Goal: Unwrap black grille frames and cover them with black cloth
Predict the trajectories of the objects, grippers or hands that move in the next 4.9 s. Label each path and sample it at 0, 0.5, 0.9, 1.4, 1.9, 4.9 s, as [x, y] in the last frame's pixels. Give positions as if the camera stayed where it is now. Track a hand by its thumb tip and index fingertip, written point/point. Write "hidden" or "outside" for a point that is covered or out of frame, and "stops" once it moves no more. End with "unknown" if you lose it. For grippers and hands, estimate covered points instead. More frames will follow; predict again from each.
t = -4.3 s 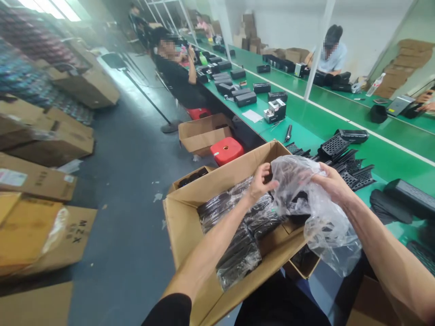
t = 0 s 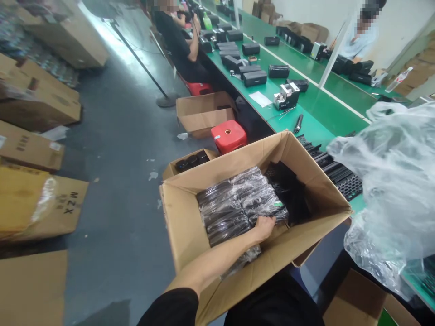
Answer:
bunch of clear plastic bags: hidden hidden [402, 271] [367, 297] [342, 273] [316, 269]
black grille frame in clear bag: [272, 217] [280, 228] [285, 211] [300, 218] [295, 204] hidden
left hand: [270, 230]/[274, 224] [276, 211]/[272, 216] [283, 188]/[273, 193] [296, 190]/[283, 204] [277, 195]/[273, 200] [268, 185]/[265, 202]

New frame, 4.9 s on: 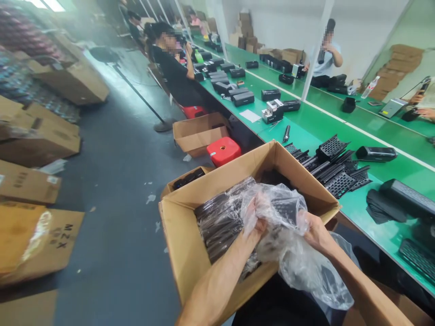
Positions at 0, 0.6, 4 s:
bunch of clear plastic bags: [309, 263] [327, 267] [348, 268]
left hand: [259, 190]/[258, 206] [269, 203]/[264, 201] [283, 188]/[271, 194]
right hand: [295, 228]/[295, 231] [320, 213]/[317, 216] [337, 226]/[334, 218]

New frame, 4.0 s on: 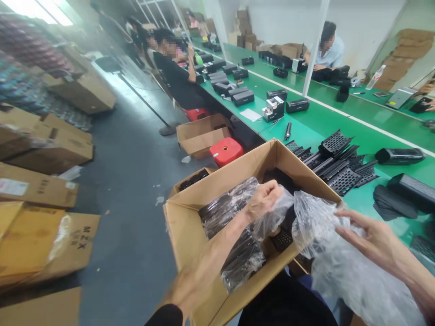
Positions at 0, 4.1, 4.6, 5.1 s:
bunch of clear plastic bags: [353, 267] hidden [347, 252] [350, 251]
black grille frame in clear bag: hidden [265, 213] [275, 216] [277, 217]
left hand: [284, 185]/[272, 192] [265, 195]/[260, 203] [266, 196]/[270, 203] [258, 195]/[261, 206]

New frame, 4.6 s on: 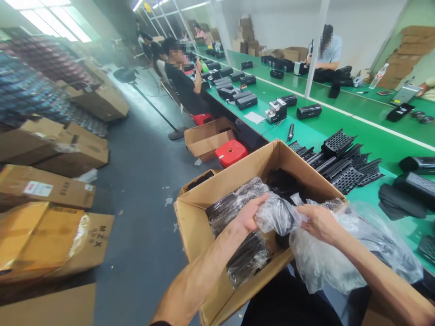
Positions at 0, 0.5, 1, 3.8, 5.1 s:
bunch of clear plastic bags: [350, 249] [351, 246] [352, 236] hidden [326, 260]
black grille frame in clear bag: [279, 215] [280, 216] [284, 223] hidden hidden
left hand: [269, 195]/[273, 202] [262, 195]/[264, 206] [269, 203]/[270, 212] [295, 185]/[285, 195] [298, 175]/[301, 183]
right hand: [303, 221]/[296, 214] [310, 209]/[311, 215] [316, 207]/[307, 211] unknown

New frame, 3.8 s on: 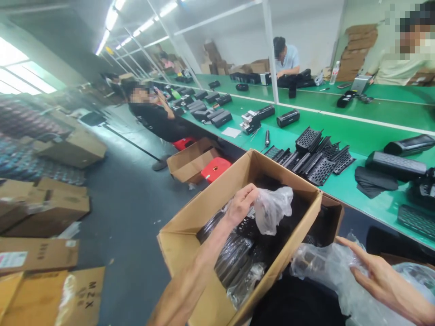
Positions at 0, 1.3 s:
left hand: [260, 189]/[254, 200] [265, 178]/[269, 185]

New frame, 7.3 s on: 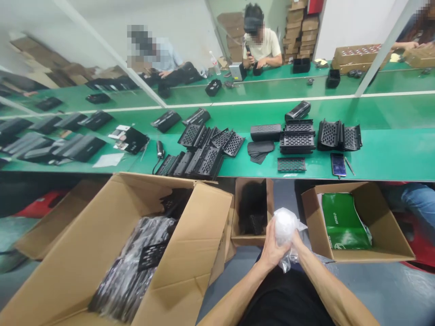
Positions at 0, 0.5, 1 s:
bunch of clear plastic bags: [286, 231] [269, 240] [268, 223]
left hand: [290, 246]/[277, 220] [264, 236]/[263, 230] [259, 224]/[266, 223]
right hand: [280, 221]/[273, 222] [276, 214]/[280, 216] [270, 216]/[264, 213]

